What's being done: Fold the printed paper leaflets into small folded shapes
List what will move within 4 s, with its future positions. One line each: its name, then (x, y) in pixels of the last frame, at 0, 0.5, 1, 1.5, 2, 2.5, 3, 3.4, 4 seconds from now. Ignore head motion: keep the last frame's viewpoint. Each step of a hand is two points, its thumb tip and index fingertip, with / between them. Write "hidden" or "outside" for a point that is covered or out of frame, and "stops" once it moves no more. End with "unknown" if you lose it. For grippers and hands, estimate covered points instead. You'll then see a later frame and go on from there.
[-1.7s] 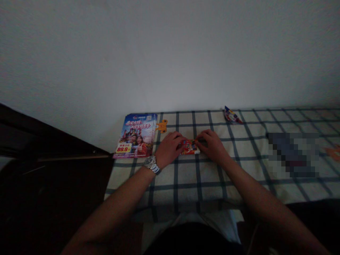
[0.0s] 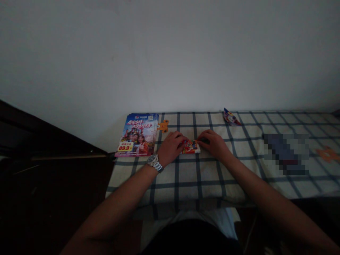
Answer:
right hand: (198, 141)/(198, 141) (198, 142)/(197, 143) (198, 143)/(196, 142) (198, 143)/(196, 144) (198, 144)/(197, 144) (197, 144)/(196, 140) (197, 142)/(197, 141) (197, 142)/(196, 141) (195, 144)/(192, 138)

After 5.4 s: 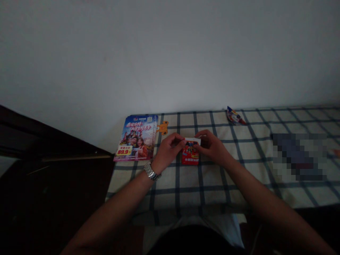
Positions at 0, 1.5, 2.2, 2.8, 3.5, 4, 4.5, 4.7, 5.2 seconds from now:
right hand: (194, 147)/(196, 138) (197, 140)/(197, 140) (198, 141)/(197, 141) (198, 140)/(196, 139) stops

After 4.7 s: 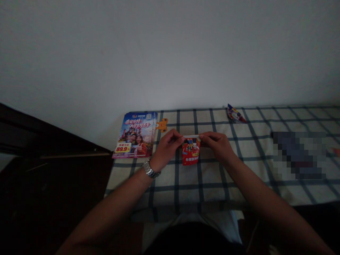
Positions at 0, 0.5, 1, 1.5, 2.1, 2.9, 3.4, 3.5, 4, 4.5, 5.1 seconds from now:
red folded paper leaflet: (191, 150) (191, 151) (191, 151) (190, 148) (191, 152) (189, 155) (187, 159) (187, 158) (188, 158) (187, 157) (186, 155)
left hand: (185, 138)/(181, 142) (184, 138)/(181, 141) (184, 139)/(182, 141) (183, 137)/(179, 139) (182, 139)/(180, 141) (186, 140)/(184, 142) (188, 141)/(187, 143) (188, 141)/(187, 142) (189, 144)/(188, 145) stops
right hand: (200, 137)/(198, 138) (200, 136)/(198, 137) (200, 137)/(200, 139) (197, 138)/(196, 137) (196, 140)/(195, 142) (193, 145)/(191, 147) (191, 148)/(188, 150) stops

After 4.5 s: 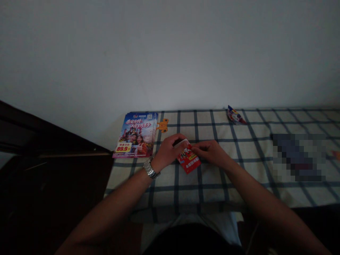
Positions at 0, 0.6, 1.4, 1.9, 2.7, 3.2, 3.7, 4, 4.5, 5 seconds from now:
red folded paper leaflet: (188, 157) (186, 155) (186, 153) (185, 150) (188, 149) (190, 151) (189, 153) stops
right hand: (191, 150)/(188, 153) (192, 149)/(187, 152) (192, 149)/(189, 154) (193, 149)/(190, 153) (195, 144)/(195, 149) (194, 147)/(192, 150) (193, 148)/(192, 150) stops

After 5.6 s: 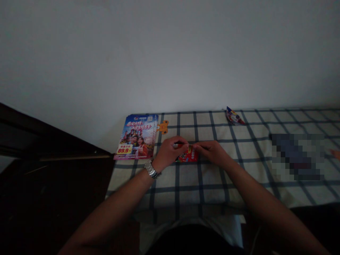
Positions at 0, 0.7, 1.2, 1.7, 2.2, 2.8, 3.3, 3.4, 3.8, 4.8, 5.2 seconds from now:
red folded paper leaflet: (188, 154) (189, 150) (189, 145) (189, 148) (194, 155) (193, 151) (189, 144) stops
left hand: (188, 145)/(188, 146) (185, 139)/(186, 139) (180, 135)/(182, 137) (182, 137)/(183, 138) (189, 144)/(189, 143) (186, 143)/(186, 144) (181, 141)/(183, 140) (181, 142)/(184, 141) (182, 143)/(184, 140) (181, 145)/(188, 141) (184, 145)/(187, 139)
right hand: (194, 147)/(191, 152) (197, 143)/(196, 149) (198, 140)/(195, 145) (198, 141)/(195, 143) (195, 145)/(194, 147) (196, 144)/(194, 141) (195, 147)/(191, 141) (194, 149)/(190, 143) (196, 147)/(190, 144) (195, 148)/(189, 144) (194, 150)/(188, 146)

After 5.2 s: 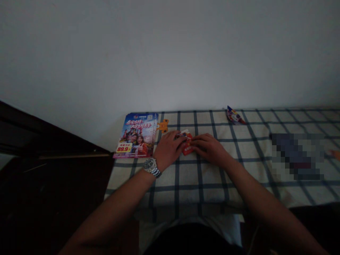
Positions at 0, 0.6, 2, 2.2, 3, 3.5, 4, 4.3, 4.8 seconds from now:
left hand: (184, 144)/(187, 138) (188, 148)/(193, 143) stops
right hand: (194, 149)/(188, 145) (198, 141)/(196, 141) (198, 148)/(196, 142) (198, 142)/(197, 141) (197, 133)/(197, 135) (197, 131)/(196, 132) (197, 133)/(197, 134) (197, 131)/(196, 132) (198, 134)/(197, 134)

